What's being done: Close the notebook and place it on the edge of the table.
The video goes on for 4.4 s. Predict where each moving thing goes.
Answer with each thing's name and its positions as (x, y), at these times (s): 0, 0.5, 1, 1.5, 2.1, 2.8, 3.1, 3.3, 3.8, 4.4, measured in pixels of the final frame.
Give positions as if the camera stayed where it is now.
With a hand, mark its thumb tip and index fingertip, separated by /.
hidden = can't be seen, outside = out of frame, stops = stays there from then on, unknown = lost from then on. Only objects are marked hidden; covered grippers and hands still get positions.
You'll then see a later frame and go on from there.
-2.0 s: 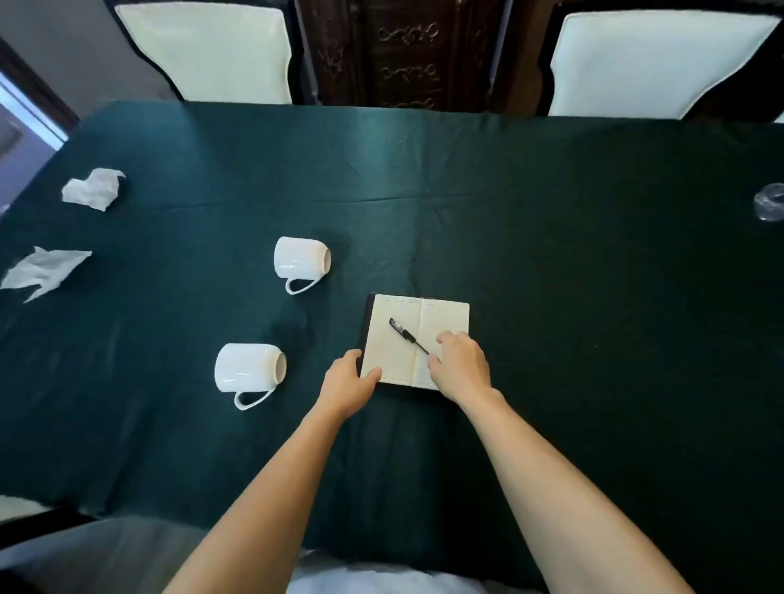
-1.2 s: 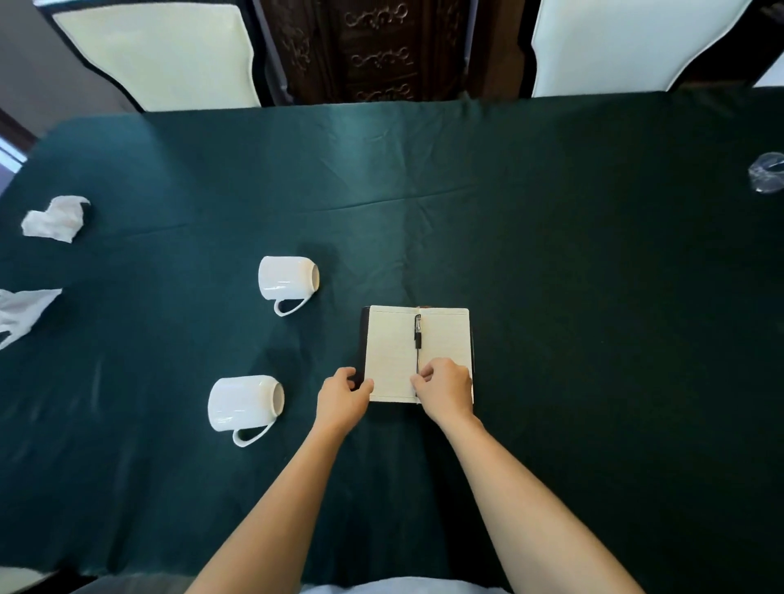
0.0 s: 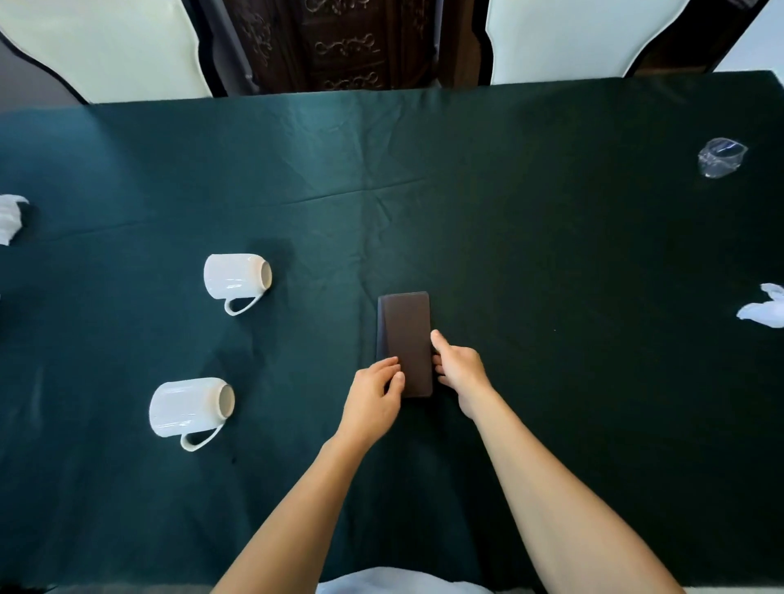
brown notebook: (405, 344) (397, 354) (390, 442) outside outside hidden hidden hidden outside outside
left hand: (396, 373)/(401, 368) (389, 388)/(374, 361) (371, 457)/(365, 408) outside unknown
right hand: (432, 331)/(435, 360) (410, 369)/(412, 355) (402, 446)/(402, 425) outside unknown

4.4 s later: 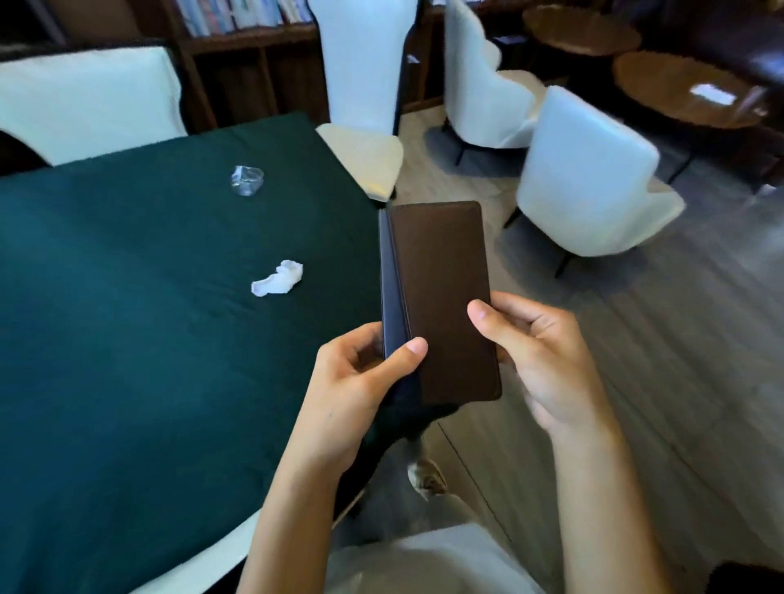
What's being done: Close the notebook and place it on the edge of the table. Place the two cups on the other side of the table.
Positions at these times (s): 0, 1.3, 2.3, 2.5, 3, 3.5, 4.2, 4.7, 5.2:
brown notebook: (439, 304) (396, 333) (398, 328) (403, 332) (403, 332) hidden hidden hidden hidden
left hand: (420, 341)/(424, 333) (410, 341)/(390, 343) (416, 352)/(401, 323) (407, 348)/(396, 333) (251, 350)/(195, 334) outside unknown
right hand: (477, 303)/(461, 285) (423, 325)/(422, 316) (425, 330)/(417, 319) (419, 319)/(419, 314) (288, 318)/(298, 275) outside outside outside outside

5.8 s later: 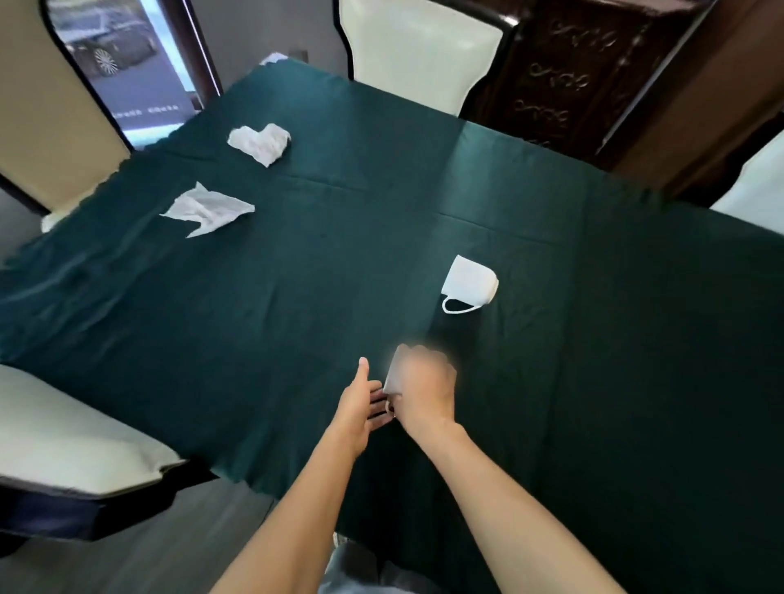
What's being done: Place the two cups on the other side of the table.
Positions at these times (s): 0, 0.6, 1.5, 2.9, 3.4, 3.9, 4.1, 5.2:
white mug: (404, 372) (442, 397) stops
white mug: (469, 283) (469, 283) (469, 283) (477, 271) (543, 339) (508, 433) (499, 434) (511, 429)
left hand: (367, 362)/(387, 388) (416, 393)/(434, 405) (414, 331)/(416, 351) (456, 251)/(463, 274) (528, 326)/(536, 332) (497, 445)/(500, 424) (491, 451)/(497, 426) (476, 453)/(480, 444)
right hand: (400, 392)/(407, 345) (442, 430)/(456, 382) (475, 370)/(467, 343) (463, 290)/(494, 255) (524, 363)/(567, 323) (486, 454)/(530, 412) (479, 454)/(519, 415) (501, 462)/(553, 428)

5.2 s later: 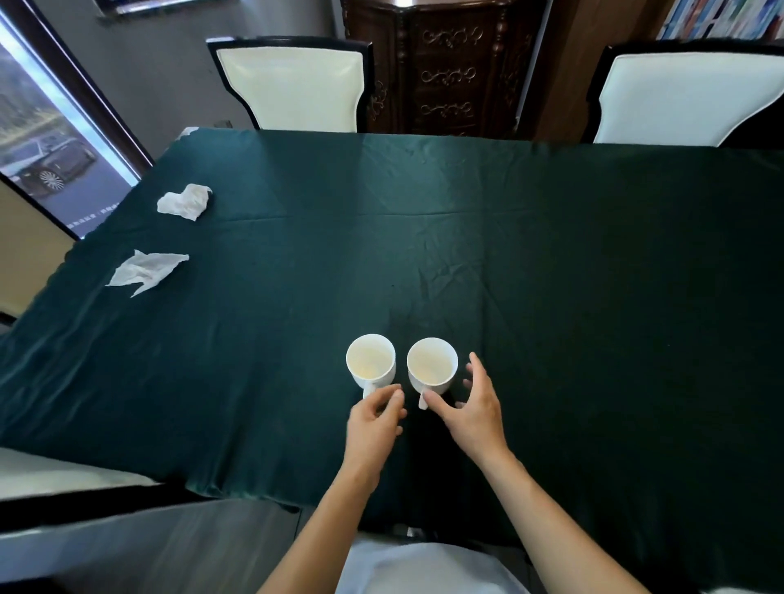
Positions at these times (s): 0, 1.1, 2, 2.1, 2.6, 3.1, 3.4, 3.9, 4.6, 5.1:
white mug: (371, 361) (373, 361) (363, 445) (360, 476) outside outside outside outside outside outside
white mug: (432, 366) (433, 366) (442, 448) (444, 469) outside outside outside outside outside outside
left hand: (399, 392)/(404, 385) (368, 386)/(381, 404) (361, 474)/(377, 497) (356, 507)/(375, 533) outside outside outside outside outside outside
right hand: (426, 395)/(472, 356) (425, 392)/(412, 396) (443, 476)/(426, 503) (444, 502)/(428, 533) outside outside outside outside outside outside

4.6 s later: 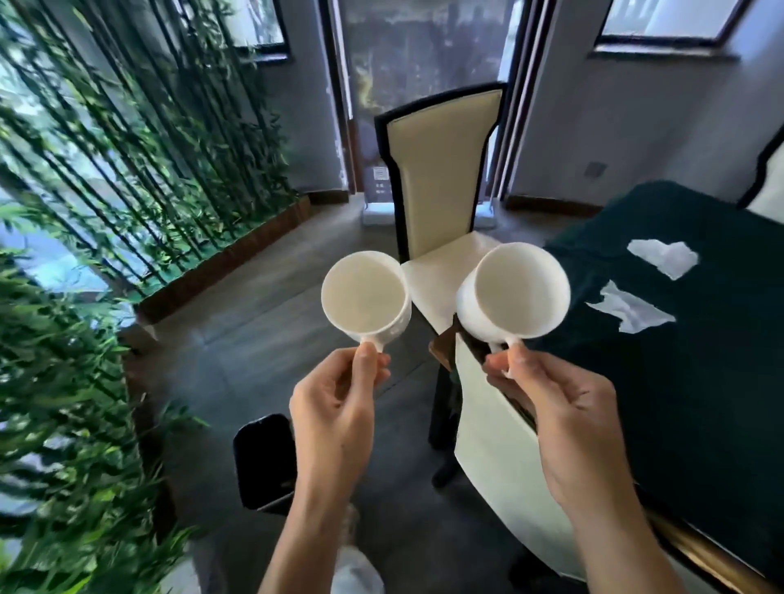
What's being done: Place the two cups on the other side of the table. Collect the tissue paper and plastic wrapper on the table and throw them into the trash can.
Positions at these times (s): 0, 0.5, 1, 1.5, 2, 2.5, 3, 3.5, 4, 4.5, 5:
white mug: (366, 298) (416, 202) (498, 228) (546, 289) (533, 323) (524, 332) stops
white mug: (514, 295) (508, 215) (583, 247) (624, 319) (588, 352) (583, 356) stops
crumpled white tissue: (631, 309) (631, 309) (631, 309) (631, 309) (631, 309) (631, 309) (629, 305) (618, 305) (607, 303) (609, 302) (632, 271)
crumpled white tissue: (664, 257) (664, 257) (664, 257) (664, 257) (664, 257) (664, 257) (664, 257) (664, 257) (664, 257) (649, 252) (654, 258)
left hand: (363, 345)/(387, 365) (390, 218)/(403, 239) (479, 226)/(477, 249) (542, 282)/(538, 300) (524, 321)/(523, 334) (516, 337)/(502, 341) (609, 280)/(601, 279) (625, 281)/(624, 293) (610, 291)/(612, 294) (611, 292)/(614, 295) (646, 253)/(650, 255)
right hand: (521, 351)/(491, 361) (485, 239)/(463, 249) (564, 261)/(537, 265) (621, 322)/(601, 330) (579, 357)/(564, 359) (588, 383)/(592, 373) (631, 317)/(652, 301) (627, 285)/(626, 286) (661, 269)/(664, 260) (662, 264)/(658, 266) (664, 280)/(666, 286)

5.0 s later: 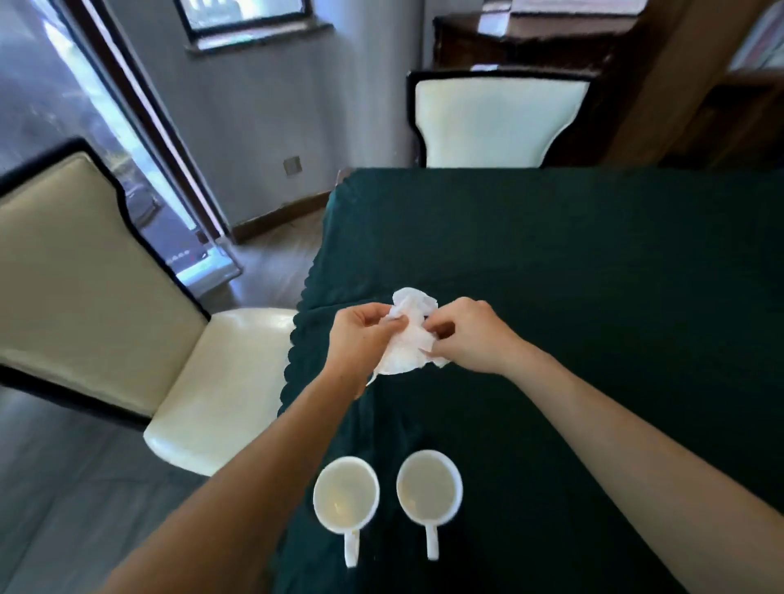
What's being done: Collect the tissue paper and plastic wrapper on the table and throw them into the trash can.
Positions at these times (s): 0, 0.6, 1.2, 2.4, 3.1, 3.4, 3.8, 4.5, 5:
crumpled white tissue: (402, 343) hidden hidden hidden hidden hidden outside outside outside
crumpled white tissue: (414, 328) outside hidden hidden hidden hidden outside outside outside
left hand: (402, 325)/(407, 326) outside unknown
right hand: (440, 348)/(448, 355) outside unknown

